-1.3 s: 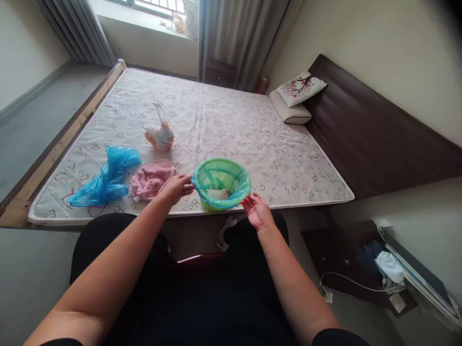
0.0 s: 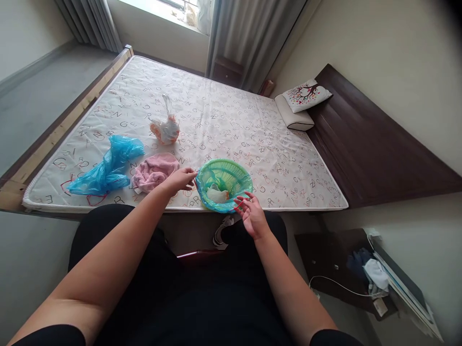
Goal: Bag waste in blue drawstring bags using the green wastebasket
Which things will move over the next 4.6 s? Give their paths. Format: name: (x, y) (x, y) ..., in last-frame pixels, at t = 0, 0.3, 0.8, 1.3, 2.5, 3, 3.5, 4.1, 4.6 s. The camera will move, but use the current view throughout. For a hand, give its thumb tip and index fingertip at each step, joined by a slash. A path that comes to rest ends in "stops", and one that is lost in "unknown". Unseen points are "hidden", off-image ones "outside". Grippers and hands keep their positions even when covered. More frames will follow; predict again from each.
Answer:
blue drawstring bag with waste: (223, 188) (221, 188) (221, 189) (219, 190) (218, 179) (221, 182) (214, 181) (223, 185) (225, 195)
left hand: (200, 175)/(195, 177) (199, 178)/(195, 180) (196, 176)/(194, 175) (195, 173)/(190, 175) (186, 141)/(190, 143) (198, 154)/(196, 160) (187, 140)/(187, 144) (188, 139)/(189, 132) (232, 180)/(237, 173)
right hand: (244, 199)/(246, 193) (238, 203)/(240, 195) (241, 200)/(244, 196) (257, 188)/(259, 185) (258, 156)/(256, 146) (244, 193)/(246, 196) (244, 184)/(244, 183) (272, 171)/(273, 168) (224, 170)/(228, 177)

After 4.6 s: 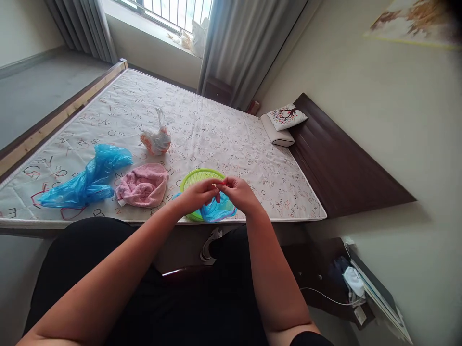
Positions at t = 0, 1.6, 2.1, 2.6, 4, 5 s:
blue drawstring bag with waste: (215, 208) (212, 206) (212, 203) (210, 202) (211, 202) (207, 192)
right hand: (215, 183)/(218, 190) (220, 183)/(211, 179) (222, 190)/(222, 194) (220, 194)/(222, 195) (234, 185)/(235, 185) (218, 177)/(216, 176)

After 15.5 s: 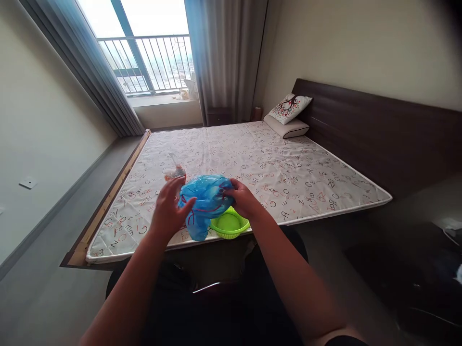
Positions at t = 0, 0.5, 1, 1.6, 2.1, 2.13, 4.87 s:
empty blue drawstring bag: (204, 200) (218, 210) (205, 207) (218, 214) (213, 246) (213, 244) (226, 201)
left hand: (191, 197)/(183, 179) (183, 192)/(183, 192) (199, 193)/(194, 195) (185, 201)/(182, 200) (203, 210)/(199, 205) (204, 213)/(198, 205) (209, 179)/(212, 177)
right hand: (222, 191)/(224, 185) (234, 196)/(239, 190) (222, 191)/(217, 185) (248, 182)/(249, 180) (210, 216)/(206, 216) (214, 212)/(210, 215) (245, 193)/(243, 199)

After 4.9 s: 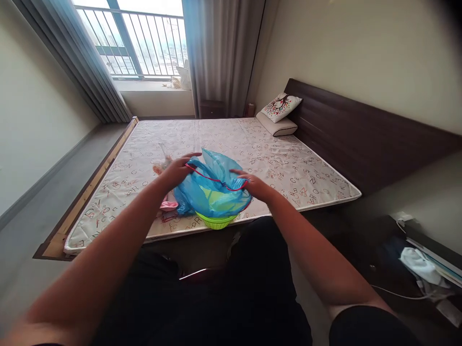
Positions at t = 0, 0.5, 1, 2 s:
empty blue drawstring bag: (214, 187) (215, 206) stops
left hand: (199, 169)/(202, 167) (227, 201)/(223, 200) unknown
right hand: (233, 184)/(231, 190) (219, 201)/(222, 200) unknown

